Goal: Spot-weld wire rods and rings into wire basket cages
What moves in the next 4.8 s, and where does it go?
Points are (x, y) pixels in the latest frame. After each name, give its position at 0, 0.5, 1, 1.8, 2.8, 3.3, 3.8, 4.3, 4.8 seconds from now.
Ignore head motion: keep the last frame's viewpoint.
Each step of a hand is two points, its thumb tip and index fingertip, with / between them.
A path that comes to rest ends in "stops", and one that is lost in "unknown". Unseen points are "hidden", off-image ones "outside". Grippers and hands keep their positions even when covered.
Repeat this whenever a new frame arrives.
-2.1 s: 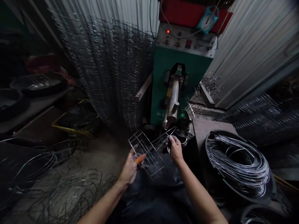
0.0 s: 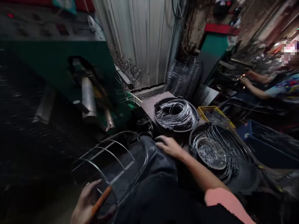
wire basket cage with hoop: (112, 167) (112, 169) (103, 164) (102, 168) (102, 167) (100, 168) (95, 164) (93, 162) (94, 161)
left hand: (108, 202)/(108, 190) (104, 178)/(101, 173) (101, 172)/(95, 172) (97, 174)/(93, 176) (100, 176)/(98, 175) (93, 176)/(93, 173) (89, 171)/(88, 169) (87, 167)/(86, 168) (86, 166)/(86, 167)
right hand: (157, 145)/(156, 141) (207, 155)/(206, 156) (209, 154)/(207, 156) (204, 150)/(204, 154) (121, 135)/(124, 138) (116, 134)/(120, 138) (109, 131)/(114, 133) (111, 135)/(113, 137) (117, 153)/(119, 156)

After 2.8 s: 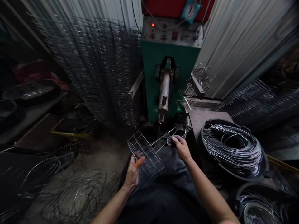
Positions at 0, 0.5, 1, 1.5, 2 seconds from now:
wire basket cage with hoop: (147, 152) (145, 152) (143, 146) (143, 143) (143, 143)
left hand: (142, 158)/(140, 156) (139, 155)/(137, 151) (137, 149)/(136, 145) (139, 145)/(136, 144) (139, 144)/(137, 143)
right hand: (172, 137)/(171, 140) (168, 133)/(167, 137) (164, 127)/(165, 130) (163, 131)/(162, 133) (160, 149)/(159, 152)

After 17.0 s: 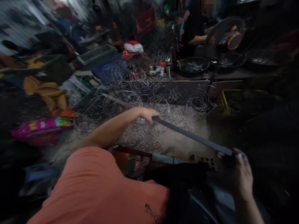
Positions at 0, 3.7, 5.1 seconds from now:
left hand: (150, 124)/(157, 121) (269, 207)/(271, 199) outside

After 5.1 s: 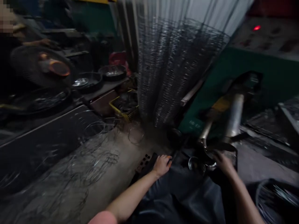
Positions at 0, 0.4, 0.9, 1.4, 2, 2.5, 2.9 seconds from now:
left hand: (169, 160)/(171, 157) (167, 164)/(165, 159) (167, 171)/(166, 166) outside (191, 212)/(184, 181) unknown

